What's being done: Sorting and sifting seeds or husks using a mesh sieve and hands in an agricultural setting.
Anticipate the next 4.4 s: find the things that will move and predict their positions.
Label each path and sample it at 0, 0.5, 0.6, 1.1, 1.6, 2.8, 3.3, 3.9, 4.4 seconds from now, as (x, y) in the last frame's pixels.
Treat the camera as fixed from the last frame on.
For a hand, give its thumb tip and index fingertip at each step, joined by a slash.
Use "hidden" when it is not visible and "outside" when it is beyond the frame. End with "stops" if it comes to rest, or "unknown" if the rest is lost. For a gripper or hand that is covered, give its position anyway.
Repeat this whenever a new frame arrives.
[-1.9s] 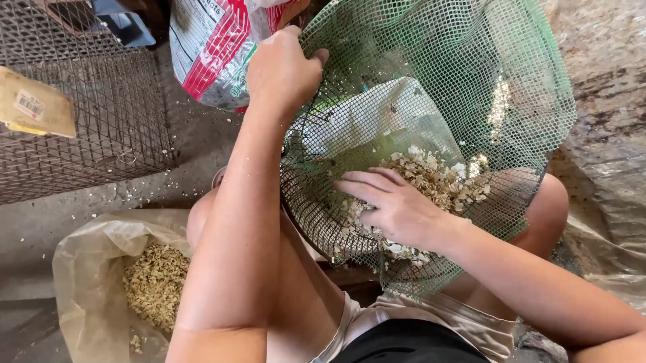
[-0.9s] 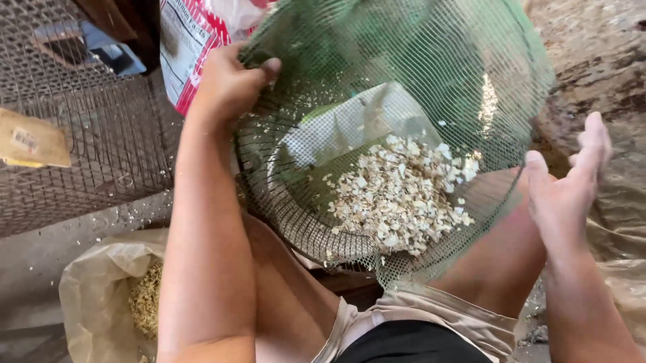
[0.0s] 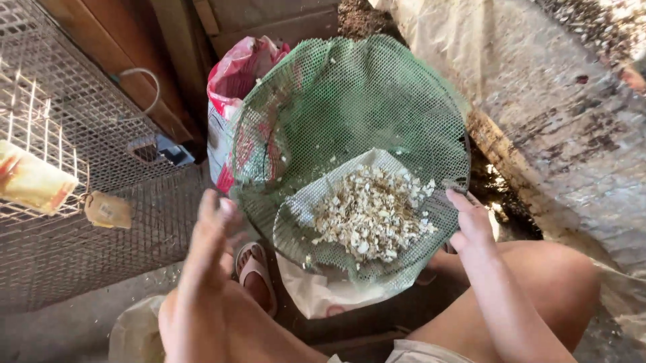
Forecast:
round green mesh sieve: (349, 161) (328, 166) (328, 165) (299, 163) (310, 171) (340, 173) (312, 170) (303, 171) (306, 169)
pile of pale husk flakes: (371, 212) (359, 217) (363, 217) (342, 210) (353, 216) (371, 217) (361, 205) (348, 212) (345, 216)
left hand: (226, 196)/(213, 192) (286, 255)/(282, 253) (289, 258)/(287, 257) (282, 264)/(266, 259) (284, 272)/(268, 264) (292, 278)/(283, 255) (288, 270)/(276, 258) (289, 272)/(272, 262) (292, 267)/(271, 261)
right hand: (448, 189)/(451, 186) (429, 182)/(427, 182) (436, 177)/(426, 172) (364, 249)/(354, 253) (372, 239)/(360, 237) (345, 236)/(323, 234) (320, 241)/(307, 220) (330, 235)/(317, 200) (360, 194)/(328, 184)

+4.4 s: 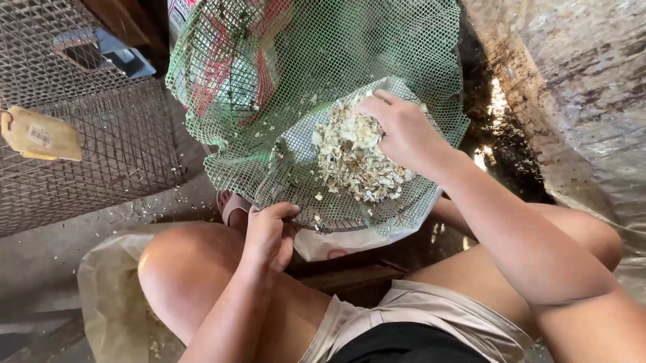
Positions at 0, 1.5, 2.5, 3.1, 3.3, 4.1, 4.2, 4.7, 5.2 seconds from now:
round green mesh sieve: (319, 91) (336, 109) (338, 102) (367, 106) (362, 103) (323, 96) (319, 94) (316, 97) (323, 97)
pile of pale husk flakes: (361, 153) (374, 156) (392, 147) (404, 158) (397, 154) (367, 149) stops
left hand: (300, 210)/(273, 202) (294, 217)/(264, 211) (304, 208)/(279, 202) (313, 214)/(289, 204) (308, 219)/(286, 205) (300, 215)/(276, 206) (301, 211)/(275, 201) (296, 212)/(279, 206) (296, 208)/(282, 204)
right hand: (393, 129)/(354, 113) (376, 214)/(345, 147) (342, 201)/(316, 190) (341, 156)/(328, 143) (357, 175)/(347, 162) (396, 112)/(405, 84) (370, 125)/(376, 98) (360, 162)/(333, 138) (373, 142)/(362, 121)

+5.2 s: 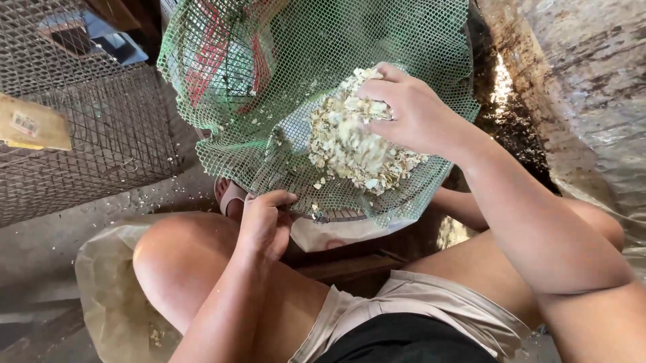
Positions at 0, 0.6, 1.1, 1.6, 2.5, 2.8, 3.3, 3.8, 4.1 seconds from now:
round green mesh sieve: (319, 83) (308, 83) (311, 83) (313, 84) (328, 80) (334, 80) (330, 82) (321, 78) (324, 79)
pile of pale husk flakes: (359, 136) (352, 136) (340, 142) (342, 139) (349, 144) (372, 137) (354, 142) stops
right hand: (369, 130)/(358, 108) (365, 178)/(386, 135) (366, 156)/(342, 124) (393, 188)/(380, 192) (379, 147)/(356, 149) (318, 180)/(289, 178) (379, 138)/(368, 126) (357, 168)/(327, 138) (366, 146)/(337, 129)

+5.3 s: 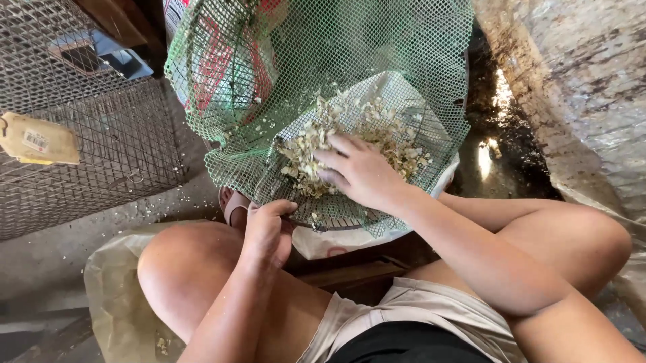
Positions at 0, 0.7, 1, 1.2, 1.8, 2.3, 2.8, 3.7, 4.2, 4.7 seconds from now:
round green mesh sieve: (321, 89) (320, 88) (320, 87) (308, 83) (301, 82) (302, 83) (312, 87) (310, 88) (315, 89) (317, 89)
pile of pale husk flakes: (348, 151) (346, 157) (347, 159) (337, 154) (335, 154) (330, 153) (340, 155) (343, 148) (351, 144) (349, 152)
right hand: (324, 174)/(313, 154) (339, 109)/(346, 86) (311, 143)/(309, 127) (368, 121)/(366, 102) (391, 137)/(378, 127) (352, 142)/(358, 128) (387, 131)/(373, 117) (393, 142)/(385, 134) (349, 184)/(332, 183) (409, 127)/(390, 138)

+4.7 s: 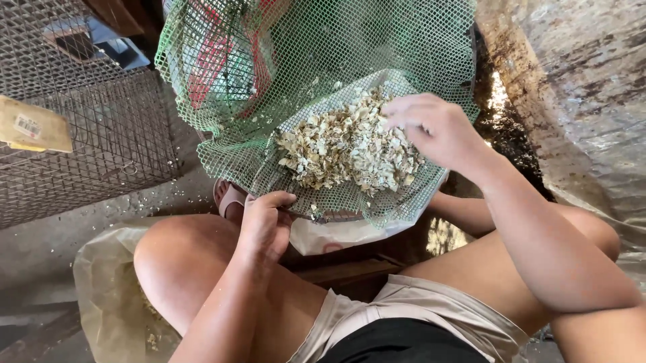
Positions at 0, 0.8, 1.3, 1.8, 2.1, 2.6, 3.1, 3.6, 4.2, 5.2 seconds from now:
round green mesh sieve: (317, 83) (323, 78) (342, 83) (348, 80) (347, 79) (315, 64) (343, 78) (353, 117) stops
pile of pale husk flakes: (348, 146) (352, 146) (350, 156) (365, 145) (371, 145) (357, 136) (362, 161) (373, 176) stops
left hand: (296, 199)/(275, 189) (294, 200)/(275, 185) (295, 196)/(268, 189) (297, 194)/(287, 178) (298, 192)/(287, 177) (292, 184)/(278, 184) (293, 181)/(285, 177) (310, 188)/(294, 195) (275, 217)/(234, 204) (368, 165)/(377, 152)
right hand: (408, 123)/(389, 133) (325, 127)/(324, 96) (365, 104)/(318, 78) (309, 151)/(278, 132) (330, 165)/(317, 153) (442, 79)/(441, 53) (452, 82)/(450, 84) (447, 107)/(448, 113) (444, 100)/(452, 120) (441, 101)/(447, 119)

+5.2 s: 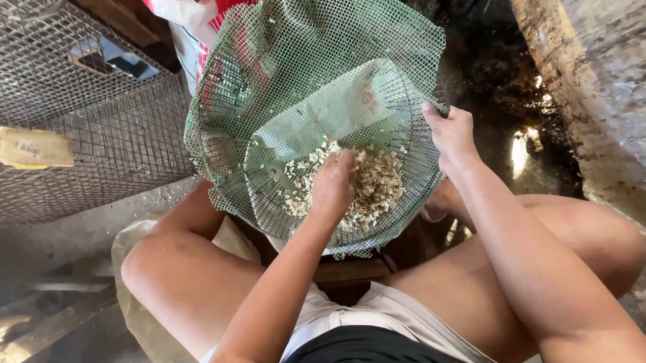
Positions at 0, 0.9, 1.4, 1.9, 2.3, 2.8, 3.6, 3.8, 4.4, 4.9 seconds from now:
pile of pale husk flakes: (348, 185) (349, 179) (339, 179) (343, 183) (344, 176) (339, 173) (345, 170) (345, 168) (343, 167) (335, 170)
left hand: (344, 171)/(354, 157) (314, 161)/(277, 142) (348, 148)/(322, 131) (353, 143)/(334, 131) (344, 167)/(323, 145) (345, 174)/(313, 164) (318, 215)/(341, 195) (319, 221)/(351, 222) (335, 214)/(364, 219) (396, 195)/(417, 164)
right hand: (423, 98)/(428, 120) (421, 96)/(425, 117) (417, 99)/(417, 115) (416, 99)/(417, 115) (419, 97)/(415, 111) (415, 95)/(415, 114) (422, 94)/(424, 110) (425, 94)/(437, 114) (422, 96)/(437, 116) (422, 97)/(432, 117)

